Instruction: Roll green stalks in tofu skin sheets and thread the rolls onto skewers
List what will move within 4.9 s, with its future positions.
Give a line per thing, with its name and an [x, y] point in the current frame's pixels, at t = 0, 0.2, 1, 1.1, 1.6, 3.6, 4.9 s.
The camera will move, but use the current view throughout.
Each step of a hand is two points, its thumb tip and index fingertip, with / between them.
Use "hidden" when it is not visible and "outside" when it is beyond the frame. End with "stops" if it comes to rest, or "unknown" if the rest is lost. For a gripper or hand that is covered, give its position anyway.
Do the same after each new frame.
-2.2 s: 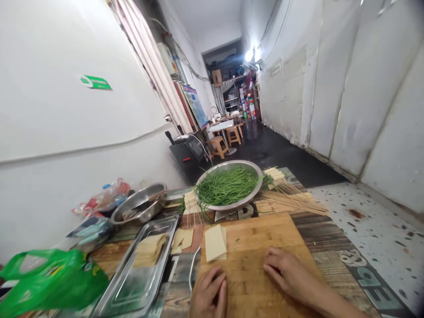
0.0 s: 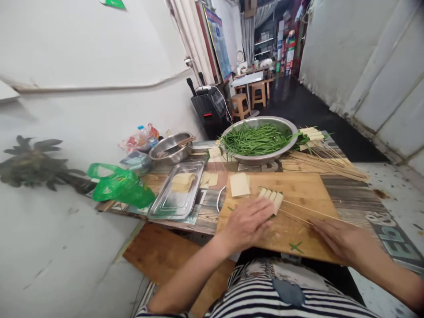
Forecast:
skewered tofu skin rolls: [271, 199] [269, 199] [271, 201] [272, 201] [273, 202] [285, 184] [285, 184]
skewered tofu skin rolls: [215, 153] [215, 153] [215, 153] [215, 153] [215, 153] [200, 152] [260, 213]
left hand: [279, 231]/[280, 215] [286, 244]/[281, 212] [293, 252]/[282, 214] [294, 252]/[282, 214] unknown
right hand: [316, 230]/[307, 222] [309, 231]/[299, 220] [322, 239]/[300, 221] [322, 239]/[301, 222] [325, 242]/[304, 224] [268, 204]/[257, 194] [309, 227]/[296, 222]

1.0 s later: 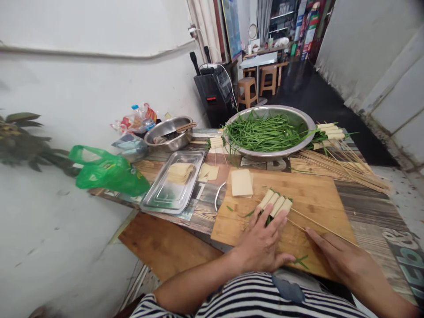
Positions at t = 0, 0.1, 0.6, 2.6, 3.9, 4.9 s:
skewered tofu skin rolls: [276, 204] [276, 204] [276, 204] [294, 187] stops
skewered tofu skin rolls: [217, 142] [217, 142] [217, 142] [201, 142] [264, 220] [268, 215]
right hand: [327, 250]/[306, 230] [327, 251]/[307, 230] [330, 253]/[309, 232] [274, 212]/[262, 198] [318, 240]/[301, 230] unknown

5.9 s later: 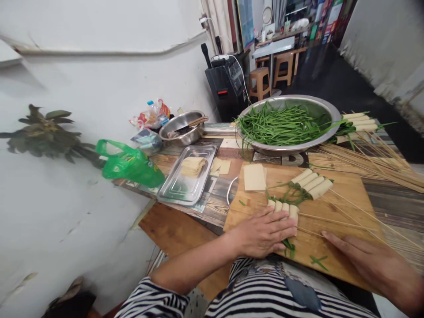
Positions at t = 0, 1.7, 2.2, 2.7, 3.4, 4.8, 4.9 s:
skewered tofu skin rolls: [313, 184] hidden [221, 145] [225, 138] [231, 131] stops
skewered tofu skin rolls: [284, 213] hidden [219, 149] [220, 142] [221, 135] stops
tofu skin sheet: [254, 177] [254, 177] [254, 177] [254, 177] [254, 177] [303, 205] [308, 208]
left hand: [284, 249]/[295, 232] [237, 220]/[234, 203] [234, 223]/[234, 209] [232, 223]/[236, 212] [241, 203]/[248, 196] [296, 237]/[302, 218] [300, 246]/[305, 223]

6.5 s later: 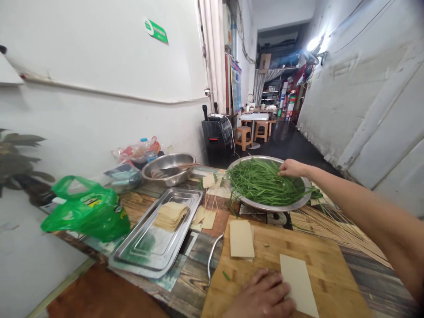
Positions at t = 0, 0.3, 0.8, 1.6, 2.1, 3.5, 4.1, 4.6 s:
small bunch of green stalks: [281, 173] [281, 175] [278, 176] [275, 166] [279, 170] [270, 174] [254, 166] [284, 210]
left hand: [290, 315]/[292, 304] [269, 242]/[274, 228] [271, 180]/[268, 180] [273, 164]/[273, 171] [278, 166]/[279, 172] [267, 170]/[272, 172] [257, 159]/[261, 162] [291, 208]/[290, 216]
right hand: [279, 172]/[287, 176] [279, 178]/[286, 180] [281, 179]/[285, 182] [271, 167]/[284, 172] [271, 167]/[280, 171] [282, 161]/[279, 163] [276, 181]/[266, 175] [287, 211]/[278, 208]

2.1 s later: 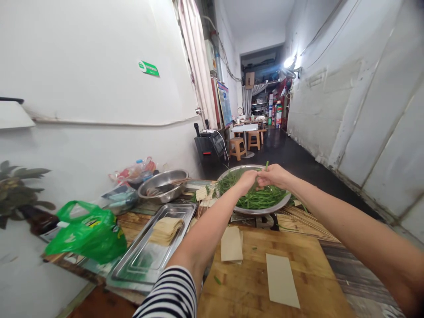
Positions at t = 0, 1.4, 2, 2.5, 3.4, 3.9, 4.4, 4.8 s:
tofu skin sheet: [282, 280] [282, 280] [282, 280] [282, 280] [282, 280] [280, 277] [280, 272] [279, 270]
small bunch of green stalks: [260, 177] [254, 181] [238, 175] [265, 212] [292, 288] [286, 284] [286, 291] [285, 289]
left hand: [259, 172]/[260, 178] [252, 177]/[256, 179] [241, 169]/[244, 171] [270, 209]/[270, 216] [295, 288]/[300, 290] [282, 285]/[290, 286] [285, 309]/[286, 300] [284, 295]/[279, 298]
right hand: [252, 175]/[260, 177] [261, 168]/[259, 170] [259, 186]/[250, 182] [267, 212]/[260, 210] [296, 300]/[287, 272] [291, 286]/[287, 285] [293, 298]/[292, 303] [287, 298]/[292, 305]

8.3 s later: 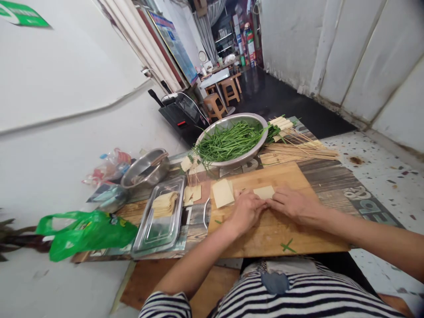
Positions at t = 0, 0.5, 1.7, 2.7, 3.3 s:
left hand: [268, 203]/[266, 209] [267, 204]/[263, 207] [266, 200]/[263, 205] [263, 196]/[261, 200] [262, 190]/[262, 195]
right hand: [272, 205]/[269, 205] [267, 202]/[273, 205] [266, 199]/[271, 205] [266, 198]/[267, 200] [265, 193]/[262, 193]

